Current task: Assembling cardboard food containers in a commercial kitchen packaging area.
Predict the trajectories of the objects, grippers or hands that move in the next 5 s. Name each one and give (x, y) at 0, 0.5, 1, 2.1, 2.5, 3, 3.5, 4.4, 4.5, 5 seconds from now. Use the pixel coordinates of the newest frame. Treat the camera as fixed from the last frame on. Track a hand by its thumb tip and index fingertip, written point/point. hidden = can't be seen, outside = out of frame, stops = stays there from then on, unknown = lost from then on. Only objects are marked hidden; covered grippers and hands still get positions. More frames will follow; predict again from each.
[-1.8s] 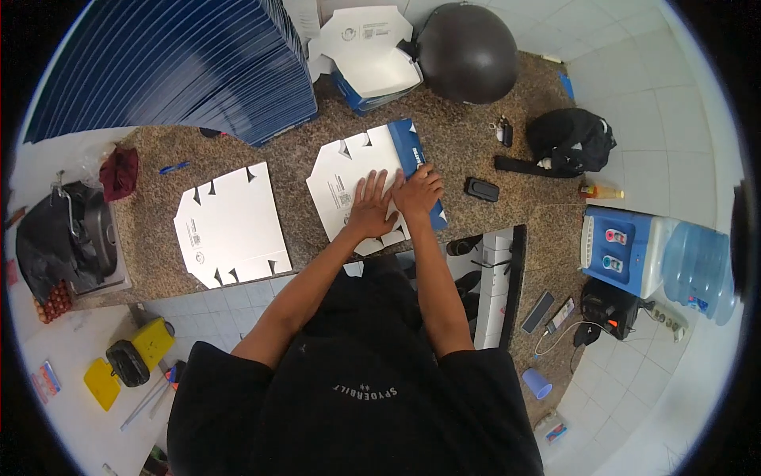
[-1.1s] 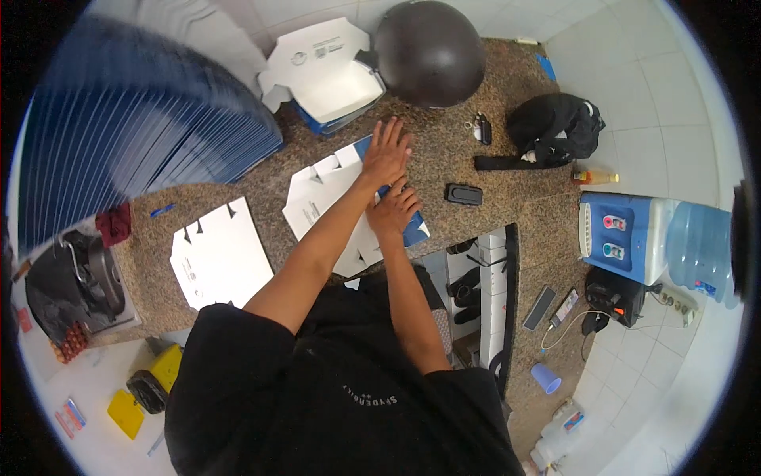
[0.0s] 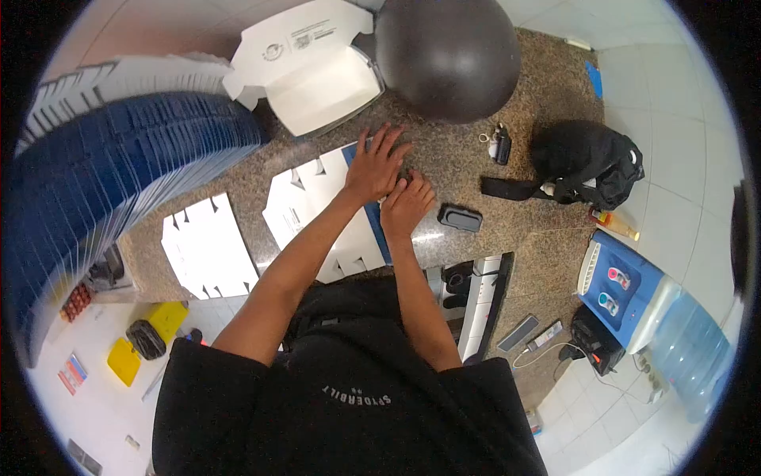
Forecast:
stack of white and blue cardboard box blanks: (334, 214) (326, 220) (339, 215) (333, 224) (349, 252) (383, 288) (343, 312) (335, 312) stops
left hand: (401, 161)/(408, 143) (400, 159)/(399, 135) (305, 239)/(272, 227) (281, 237)/(253, 219) (251, 241)/(241, 187) (292, 299)/(304, 260) (256, 329)/(261, 280) (254, 333)/(263, 306) (251, 335)/(263, 311) (268, 326)/(273, 290)
right hand: (402, 182)/(412, 173) (395, 187)/(407, 176) (395, 191)/(416, 177) (392, 255)/(398, 242) (390, 286)/(400, 265) (374, 334)/(393, 308) (423, 386)/(431, 326) (400, 351)/(415, 320) (401, 350)/(416, 320) (394, 355)/(413, 325)

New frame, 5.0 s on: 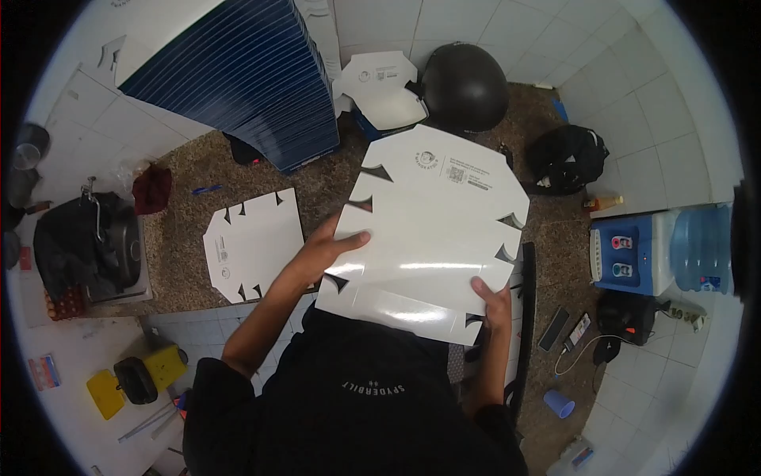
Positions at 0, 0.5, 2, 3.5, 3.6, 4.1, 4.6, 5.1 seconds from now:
stack of white and blue cardboard box blanks: (426, 232) (459, 187) (514, 244) (416, 224) (410, 227) (412, 249) (408, 223) (422, 218)
left hand: (369, 231)/(369, 214) (395, 179)/(392, 171) (458, 296)/(481, 242) (297, 187)/(349, 193) (329, 192)/(348, 186) (338, 217)/(353, 209) (382, 199)/(390, 184) (400, 198)/(398, 174)
right hand: (475, 279)/(481, 261) (455, 261)/(460, 256) (492, 239)/(484, 215) (463, 281)/(462, 266) (453, 283)/(455, 267) (476, 258)/(465, 244) (422, 252)/(425, 258) (452, 235)/(449, 237)

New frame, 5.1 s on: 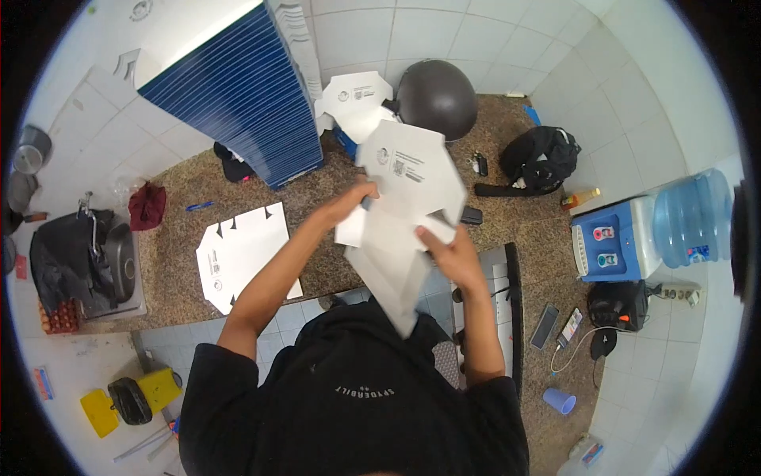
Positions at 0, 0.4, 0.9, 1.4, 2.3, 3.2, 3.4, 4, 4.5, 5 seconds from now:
stack of white and blue cardboard box blanks: (398, 218) (418, 217) (387, 222) (384, 224) (381, 221) (406, 212) (407, 208) (392, 233) stops
left hand: (377, 200)/(375, 181) (418, 260)/(412, 225) (357, 195)/(353, 191) (326, 243)/(319, 242) (337, 254)/(340, 253) (374, 259)/(382, 263) (364, 252)/(368, 250) (380, 295)/(382, 292) (377, 299)/(382, 290) (363, 288)/(369, 285)
right hand: (424, 228)/(423, 233) (441, 209)/(447, 206) (424, 206)/(426, 204) (433, 260)/(439, 262) (408, 267)/(406, 270) (392, 271)/(391, 272) (412, 269)/(411, 268) (419, 269)/(432, 273) (407, 258)/(436, 274) (414, 285)/(420, 286)

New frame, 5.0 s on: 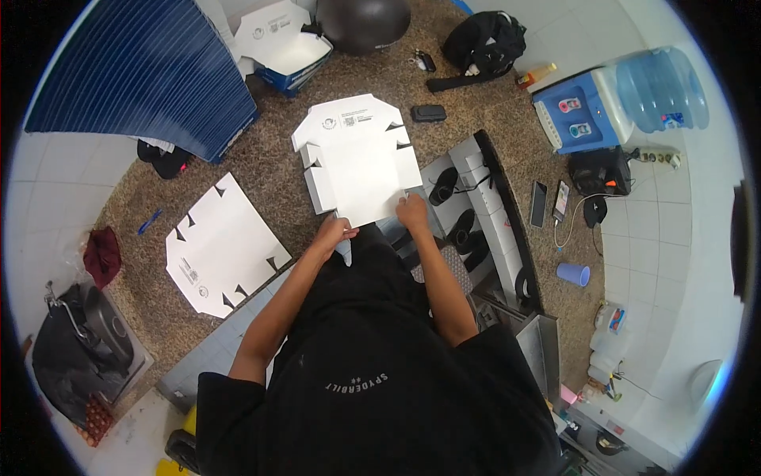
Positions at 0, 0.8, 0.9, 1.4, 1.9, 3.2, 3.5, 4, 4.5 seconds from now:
stack of white and blue cardboard box blanks: (358, 159) (345, 133) stops
stack of white and blue cardboard box blanks: (225, 246) (225, 246) (225, 246) (225, 246) (225, 246) (225, 246) (221, 253) (235, 272) (280, 285)
left hand: (349, 224)/(353, 218) (341, 232)/(343, 232) (355, 248)/(354, 246) (354, 259)/(337, 263) (341, 261)/(324, 261) (262, 280)/(250, 287) (268, 283)/(253, 290) (251, 307)/(245, 303) (295, 334)/(279, 326)
right hand: (399, 201)/(403, 201) (430, 190)/(421, 184) (431, 194)/(419, 191) (392, 227)/(389, 227) (383, 237)/(381, 236) (360, 260)/(356, 259) (237, 221)/(231, 210) (250, 229)/(254, 210) (286, 249)/(284, 231)

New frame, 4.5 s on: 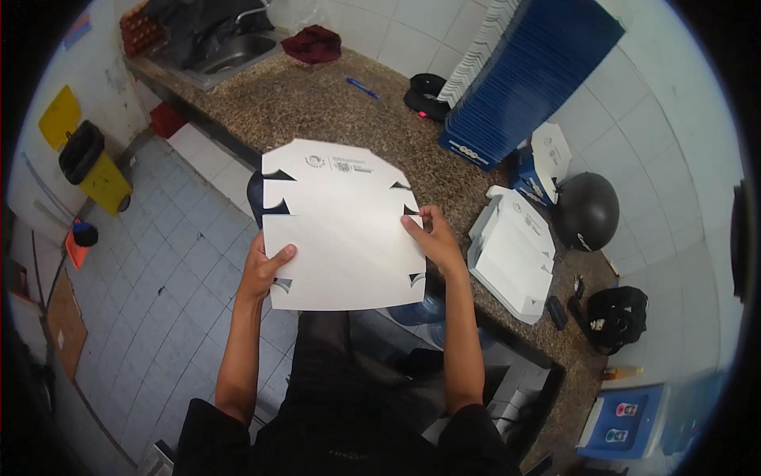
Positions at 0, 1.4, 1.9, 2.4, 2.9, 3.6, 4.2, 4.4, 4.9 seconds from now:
stack of white and blue cardboard box blanks: (342, 228) (376, 264) (397, 298) (363, 335) (340, 336) (340, 346) (332, 338) (332, 340) (324, 333)
left hand: (295, 246)/(294, 228) (292, 254)/(282, 224) (320, 314)/(338, 300) (306, 328)/(307, 297) (322, 300)/(315, 295) (304, 302)/(313, 297) (311, 304)/(306, 300) (314, 303)/(306, 300) (310, 288)/(313, 297)
right hand: (407, 216)/(419, 214) (394, 333)/(402, 309) (389, 380)/(410, 352) (436, 384)/(429, 356) (346, 385)/(345, 371) (365, 386)/(366, 367) (354, 365)/(351, 356) (352, 367)/(347, 360) (360, 366)/(358, 357)

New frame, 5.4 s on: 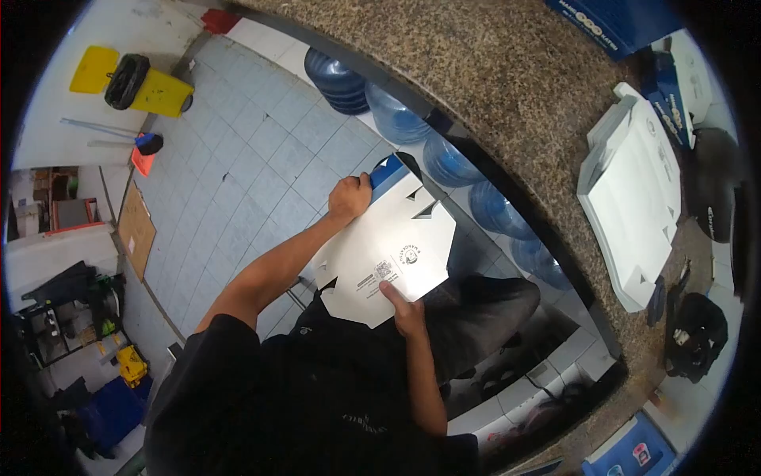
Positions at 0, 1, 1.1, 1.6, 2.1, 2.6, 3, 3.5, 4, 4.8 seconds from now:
stack of white and blue cardboard box blanks: (380, 242) (384, 267) (378, 250) (397, 260) (392, 242) (355, 259) (341, 266) (334, 258) (343, 236) (360, 235)
left hand: (367, 173)/(359, 184) (333, 253)/(362, 217) (340, 224)/(370, 219) (362, 209)/(389, 216) (381, 219)/(407, 226) (369, 222)/(397, 233) (359, 225)/(388, 233) (311, 205)/(339, 204) (308, 212)/(316, 205) (315, 234)/(324, 226)
right hand: (386, 283)/(386, 273) (383, 308)/(389, 279) (392, 308)/(399, 278) (404, 314)/(409, 287) (404, 286)/(422, 259) (383, 306)/(403, 256) (359, 307)/(393, 244) (416, 264)/(425, 226) (379, 187)/(385, 160) (414, 251)/(410, 257)

